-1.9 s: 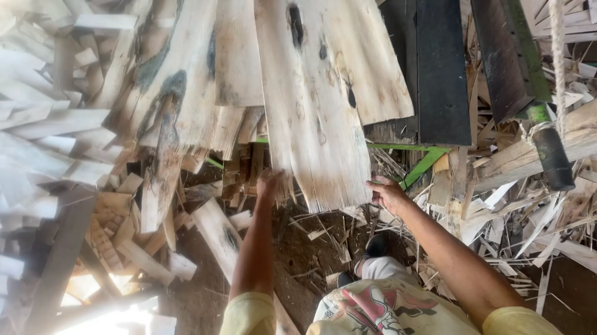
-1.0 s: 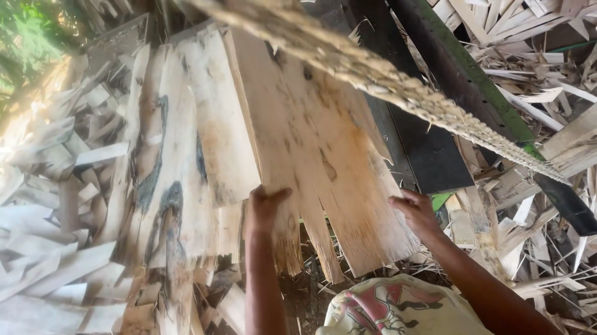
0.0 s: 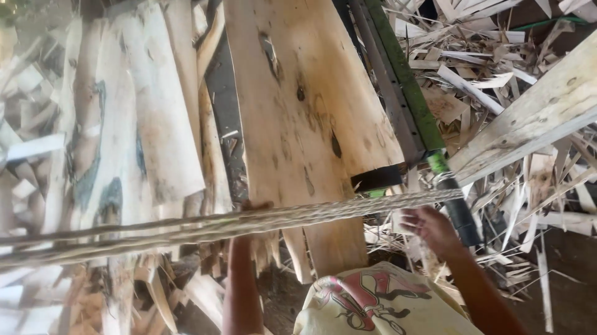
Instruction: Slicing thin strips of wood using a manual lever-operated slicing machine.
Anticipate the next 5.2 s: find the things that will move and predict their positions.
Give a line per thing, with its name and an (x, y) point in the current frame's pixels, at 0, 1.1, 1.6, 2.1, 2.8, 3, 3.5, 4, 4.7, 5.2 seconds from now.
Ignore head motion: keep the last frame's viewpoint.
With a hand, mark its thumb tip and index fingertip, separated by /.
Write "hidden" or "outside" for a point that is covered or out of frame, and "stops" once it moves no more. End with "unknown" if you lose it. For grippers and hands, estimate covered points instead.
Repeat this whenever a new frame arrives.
wide notched wood veneer sheet with dark knots: (308, 112) (302, 124) (305, 127) (294, 132) (303, 132) (300, 135) (257, 160) (253, 182) (250, 168) (239, 149)
green slicer blade lever with black handle: (415, 112) (396, 125) (405, 134) (397, 129) (410, 118) stops
left hand: (264, 180)/(262, 178) (262, 166)/(254, 163) (255, 161)/(261, 164) (262, 190)/(258, 179) (256, 188)/(264, 187) (253, 183)/(262, 184) (221, 217)/(222, 212) (226, 240)/(233, 230) (220, 199)/(222, 199) (198, 185)/(199, 171)
right hand: (418, 208)/(410, 212) (425, 220)/(434, 197) (427, 228)/(433, 210) (424, 222)/(431, 212) (361, 237)/(361, 222) (352, 244)/(349, 232) (338, 222)/(341, 205) (325, 203)/(329, 183) (329, 202)/(329, 180) (335, 221)/(320, 205)

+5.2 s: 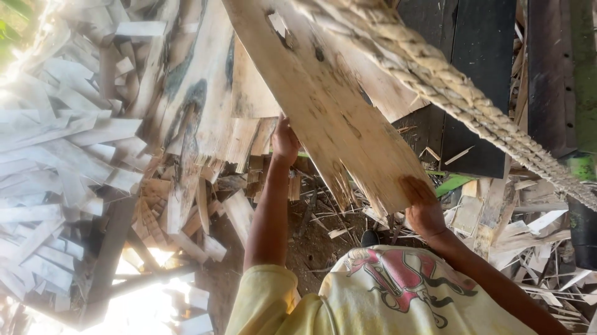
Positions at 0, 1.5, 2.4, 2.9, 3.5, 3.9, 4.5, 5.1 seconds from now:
wide notched wood veneer sheet with dark knots: (340, 93) (296, 99) (328, 144) (315, 185) (314, 197) (322, 197) (311, 186) (311, 195)
green slicer blade lever with black handle: (564, 112) (564, 112) (564, 112) (564, 112) (539, 128) (574, 131) (529, 131) (505, 108)
left hand: (288, 117)/(291, 103) (332, 124)/(312, 113) (329, 204)/(325, 204) (344, 255)/(344, 251) (350, 277)/(355, 268) (349, 277)/(355, 269) (344, 266)/(346, 262) (324, 267)/(321, 260)
right hand: (410, 200)/(402, 178) (415, 184)/(412, 180) (502, 237)/(506, 234) outside (519, 218)/(549, 184) (556, 219)/(586, 181) (512, 193)/(533, 187) (512, 247)/(511, 237)

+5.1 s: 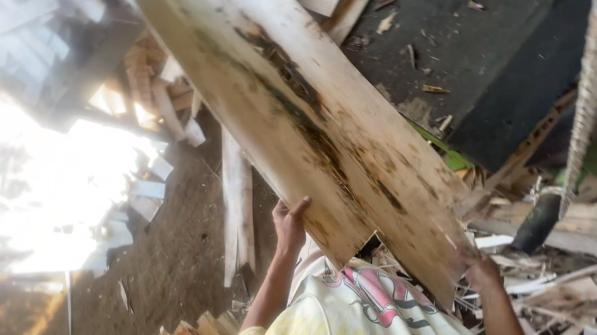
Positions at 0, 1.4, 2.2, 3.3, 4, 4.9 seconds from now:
wide notched wood veneer sheet with dark knots: (312, 130) (333, 78) (349, 68) outside hidden outside
left hand: (304, 199)/(301, 192) (334, 102)/(333, 82) (286, 79)/(286, 78) outside (341, 72)/(348, 63) (425, 191)/(441, 187)
right hand: (458, 253)/(458, 246) (455, 229)/(445, 226) (378, 190)/(397, 185) (374, 174)/(387, 177) (384, 122)/(396, 113) (403, 185)/(396, 185)

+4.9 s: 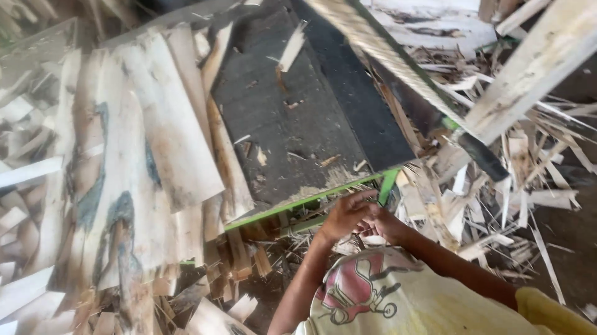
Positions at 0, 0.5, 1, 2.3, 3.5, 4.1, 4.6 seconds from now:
narrow pale wood veneer sheet: (170, 121) (170, 121) (170, 121) (255, 151) (341, 117) (338, 118) (330, 108)
left hand: (373, 206)/(376, 192) (324, 208)/(318, 197) (224, 229)/(201, 229) (294, 225)/(296, 220) (357, 206)/(356, 203) (339, 212)/(337, 204) (351, 177)/(337, 153)
right hand: (360, 212)/(357, 217) (351, 234)/(346, 234) (286, 217)/(283, 211) (334, 192)/(331, 183) (393, 193)/(391, 189) (405, 201)/(401, 203) (389, 195)/(384, 179)

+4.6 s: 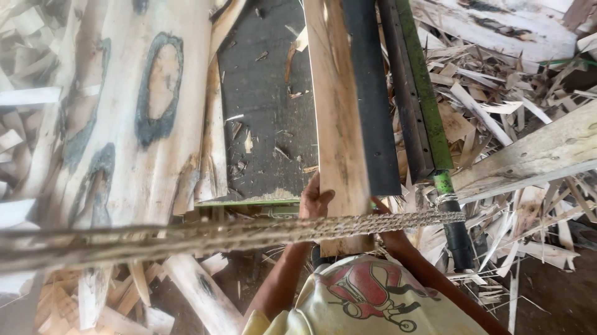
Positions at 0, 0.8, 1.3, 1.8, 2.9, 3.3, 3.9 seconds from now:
narrow pale wood veneer sheet: (338, 116) (336, 133) (339, 135) (320, 116) (272, 157) (230, 166) (218, 148)
left hand: (332, 196)/(328, 166) (314, 202)/(316, 202) (317, 193)/(318, 194) (335, 129)/(320, 121) (280, 190)/(273, 180) (163, 176)/(159, 164) (90, 113)/(65, 98)
right hand: (373, 218)/(377, 198) (367, 205)/(373, 192) (363, 206)/(380, 189) (360, 209)/(373, 186) (352, 224)/(355, 210) (341, 206)/(341, 194) (357, 231)/(359, 224)

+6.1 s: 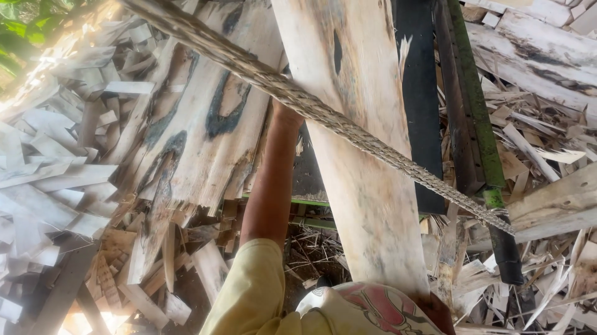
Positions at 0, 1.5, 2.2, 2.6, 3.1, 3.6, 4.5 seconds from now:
narrow pale wood veneer sheet: (354, 130) (415, 156) (416, 155) (421, 154) (418, 157) (417, 160) (414, 169)
green slicer blade lever with black handle: (474, 130) (478, 157) (449, 155) (457, 158) (451, 163) (444, 170) (452, 176)
left hand: (282, 80)/(296, 80) (387, 246)/(384, 236) (409, 227)/(403, 208) (409, 208)/(401, 191) (412, 202)/(405, 185) (410, 202)/(404, 179) (407, 206)/(401, 192)
right hand: (420, 319)/(422, 312) (530, 260)/(502, 251) (461, 264)/(474, 238) (468, 264)/(484, 242) (463, 263)/(477, 240) (457, 274)/(466, 252) (461, 274)/(474, 257)

